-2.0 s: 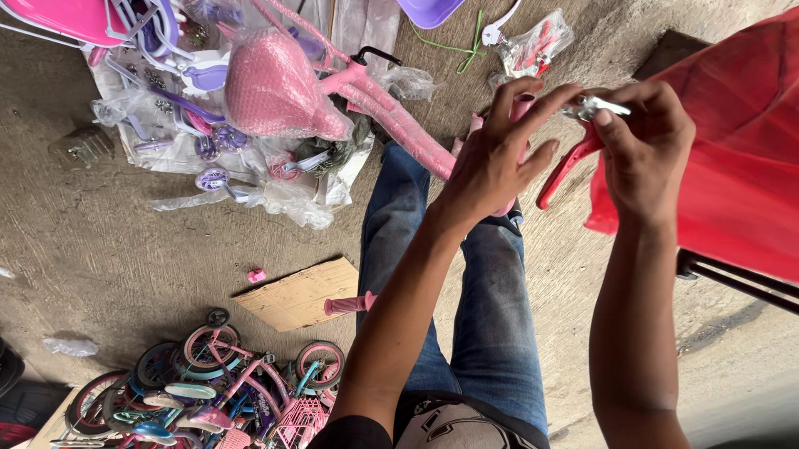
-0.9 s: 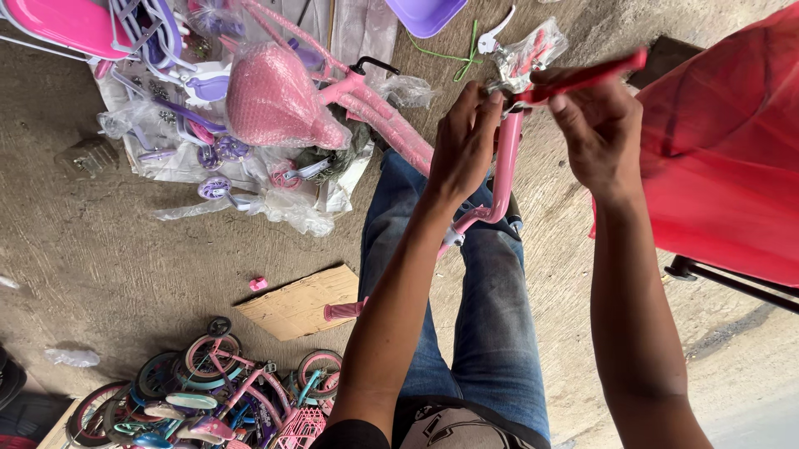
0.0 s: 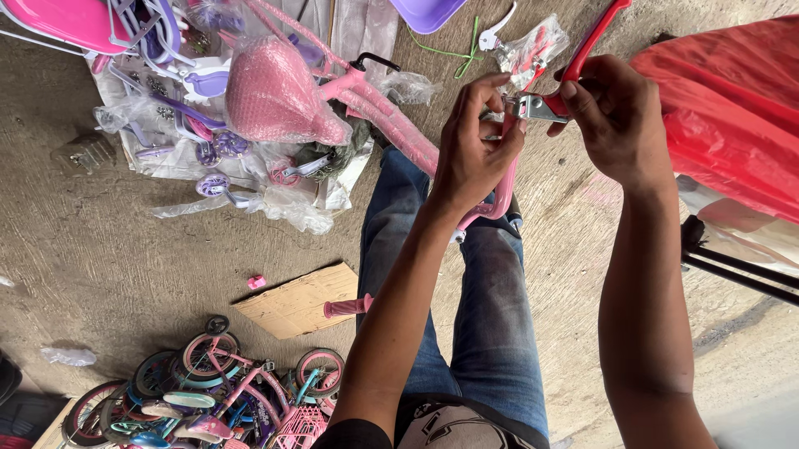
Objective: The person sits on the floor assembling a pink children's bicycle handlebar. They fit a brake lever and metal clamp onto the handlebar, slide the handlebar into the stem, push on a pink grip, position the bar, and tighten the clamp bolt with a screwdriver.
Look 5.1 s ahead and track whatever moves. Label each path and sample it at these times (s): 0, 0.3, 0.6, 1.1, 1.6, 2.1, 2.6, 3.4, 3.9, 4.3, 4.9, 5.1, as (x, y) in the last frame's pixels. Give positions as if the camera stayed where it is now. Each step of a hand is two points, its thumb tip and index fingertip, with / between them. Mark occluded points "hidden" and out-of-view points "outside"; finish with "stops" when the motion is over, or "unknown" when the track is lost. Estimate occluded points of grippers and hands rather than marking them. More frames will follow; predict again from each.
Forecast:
pink bicycle frame with handlebar: (481, 212) (497, 207) (501, 204) (501, 194) (502, 191) (508, 184) (493, 195) (498, 203) (482, 233) (474, 232) (478, 222) (479, 222)
red brake lever with metal clamp: (559, 97) (557, 114) (552, 145) (552, 160) (552, 156) (554, 137) (537, 114) (529, 108) (553, 121) (552, 138) (535, 112) (526, 111)
left hand: (522, 123)/(508, 79) (522, 143)/(501, 120) (509, 159)/(502, 151) (501, 158)/(515, 154) (502, 167)/(517, 155) (510, 154)/(521, 136) (506, 132)/(509, 115) (523, 124)/(525, 125) (556, 135)/(549, 136) (558, 161)/(545, 147) (542, 134)/(530, 120) (534, 147)/(520, 124)
right hand: (563, 84)/(563, 82) (559, 109)/(558, 105) (552, 146)/(549, 139) (553, 164)/(547, 151) (551, 172)/(550, 144) (554, 158)/(570, 130) (551, 140)/(563, 116) (545, 132)/(554, 117) (437, 254)/(477, 234) (400, 265)/(419, 244) (409, 265)/(425, 241) (409, 265)/(423, 241)

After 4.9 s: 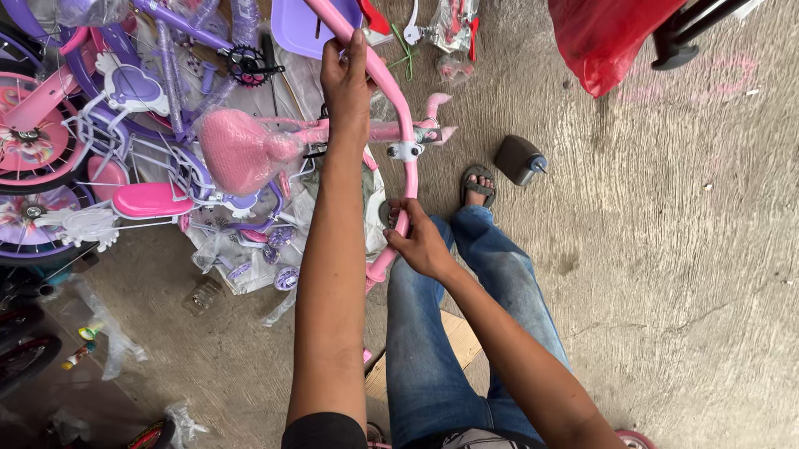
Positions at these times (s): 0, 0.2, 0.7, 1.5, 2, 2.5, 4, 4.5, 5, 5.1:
pink bicycle frame with handlebar: (406, 150) (407, 150) (409, 155) (417, 140) (422, 136) (426, 132) hidden hidden (436, 132) (430, 140)
red brake lever with metal clamp: (373, 20) (367, 26) (391, 149) stops
red brake lever with metal clamp: (473, 40) (473, 40) (473, 40) (473, 40) (471, 35) (473, 46) (503, 93) stops
left hand: (358, 22)/(360, 25) (365, 38)/(358, 35) (396, 272)/(381, 249) (393, 265)/(397, 247) unknown
right hand: (387, 233)/(394, 205) (383, 232)/(390, 205) (389, 232)/(393, 205) (499, 48)/(509, 34) (455, 53)/(460, 37) (462, 55)/(472, 45) unknown

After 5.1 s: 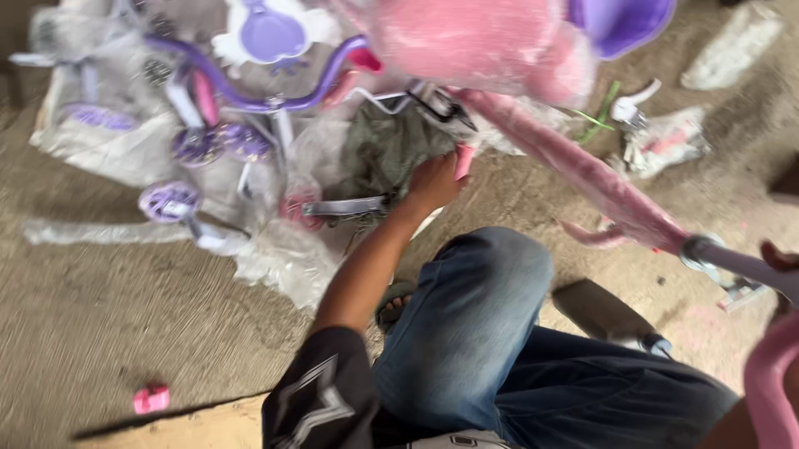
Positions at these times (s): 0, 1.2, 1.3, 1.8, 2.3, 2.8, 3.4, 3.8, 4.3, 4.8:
pink bicycle frame with handlebar: (662, 231) (729, 332) (728, 329) (736, 326) (730, 316) (741, 316) (725, 321) (737, 321) (735, 303) outside
pink rubber grip: hidden hidden hidden hidden hidden hidden hidden hidden (462, 420) (540, 363)
pink rubber grip: (463, 161) outside outside outside outside outside outside outside hidden hidden
left hand: (468, 176)/(454, 149) outside outside outside outside outside outside outside outside outside/(609, 405)
right hand: outside (701, 326)/(767, 297) (699, 323)/(760, 295) (713, 315)/(778, 286) (708, 309)/(780, 281) (709, 315)/(777, 285) (695, 318)/(764, 291) (712, 314)/(791, 284) (749, 289)/outside outside

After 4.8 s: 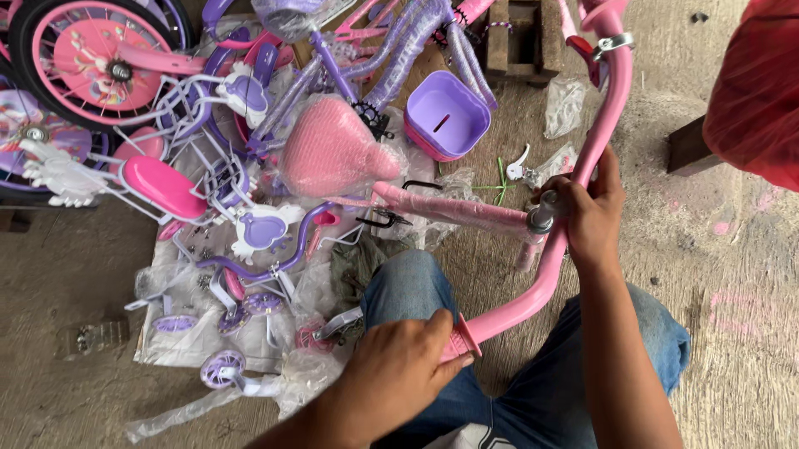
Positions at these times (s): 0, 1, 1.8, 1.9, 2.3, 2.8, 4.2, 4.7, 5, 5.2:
pink bicycle frame with handlebar: (549, 222) (569, 211) (577, 215) (576, 215) (574, 212) (571, 211) (563, 210) (569, 211) (557, 215) (557, 215)
red brake lever with metal clamp: (587, 255) (587, 255) (587, 255) (587, 255) (587, 255) (587, 255) (578, 266) (678, 190) (479, 188) (451, 193)
pink rubber grip: (437, 345) (332, 371) (339, 295) stops
left hand: (472, 359)/(442, 335) (338, 389)/(344, 378) (385, 282)/(399, 267) (420, 326)/(425, 289) (466, 361)/(466, 307) (376, 310)/(356, 284) (387, 340)/(393, 313) (432, 323)/(446, 312) (444, 244)/(439, 208) (449, 215)/(452, 200)
right hand: (566, 185)/(589, 140) (585, 184)/(614, 127) (585, 189)/(618, 133) (582, 187)/(614, 132) (581, 187)/(612, 128) (580, 182)/(607, 125) (586, 262)/(590, 261) (672, 213)/(647, 215) (484, 210)/(471, 211) (474, 224)/(468, 214)

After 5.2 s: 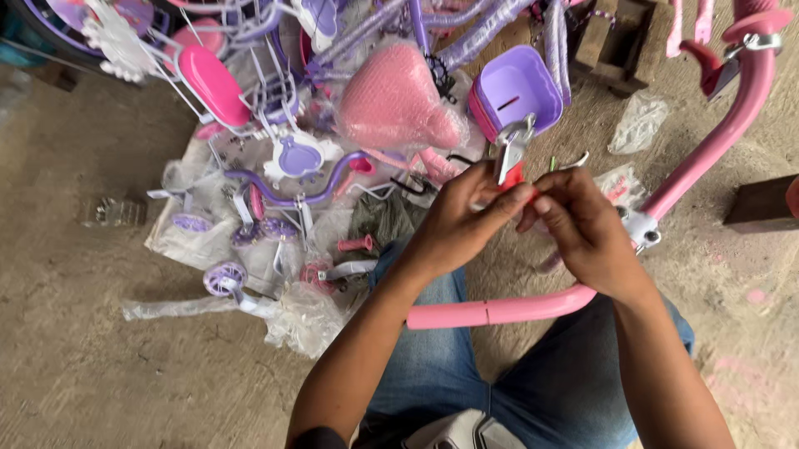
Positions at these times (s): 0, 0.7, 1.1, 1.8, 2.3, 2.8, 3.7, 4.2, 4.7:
pink bicycle frame with handlebar: (637, 227) (615, 234) (603, 241) (590, 236) (588, 232) (589, 226) (590, 230) (596, 226) (595, 224)
red brake lever with metal clamp: (513, 172) (402, 207) (394, 297) (410, 316) (405, 326) (437, 332) (541, 324) (565, 315) (553, 298)
left hand: (518, 191)/(522, 177) (394, 229)/(389, 187) (431, 341)/(392, 253) (449, 339)/(397, 273) (430, 344)/(404, 268) (457, 359)/(423, 302) (524, 358)/(530, 335) (555, 345)/(558, 321) (531, 326)/(552, 296)
right hand: (537, 208)/(532, 197) (545, 179)/(542, 174) (552, 175)/(550, 172) (606, 178)/(583, 190) (598, 175)/(584, 191) (601, 165)/(589, 185) (592, 173)/(585, 191) (595, 169)/(587, 189) (595, 166)/(586, 185)

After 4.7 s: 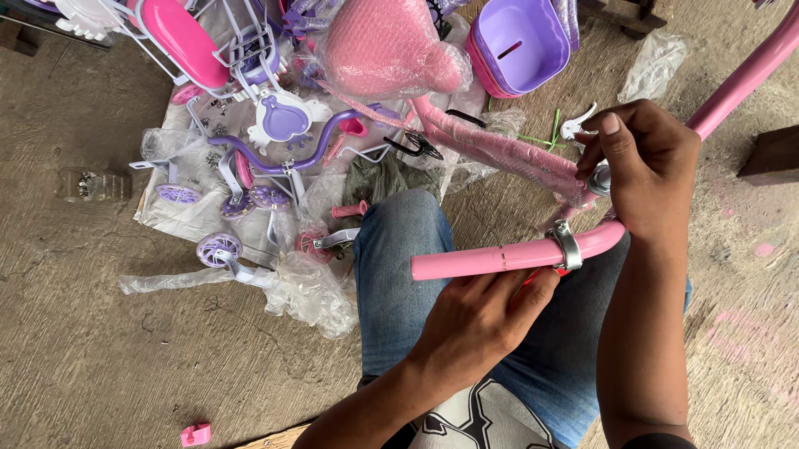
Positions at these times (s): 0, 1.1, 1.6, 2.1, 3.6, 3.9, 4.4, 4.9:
pink bicycle frame with handlebar: (605, 182) hidden (584, 182) (587, 184) (593, 185) (593, 187) (590, 194) (607, 198)
pink rubber grip: (350, 210) (352, 210) (370, 218) (345, 207) (479, 263) (456, 274) (469, 267) (466, 264)
left hand: (532, 296)/(555, 265) (341, 221)/(335, 211) (366, 218)/(363, 209) (354, 210)/(343, 193) (512, 298)/(502, 248) (426, 207)/(432, 163) (496, 280)/(481, 250) (498, 276)/(479, 260)

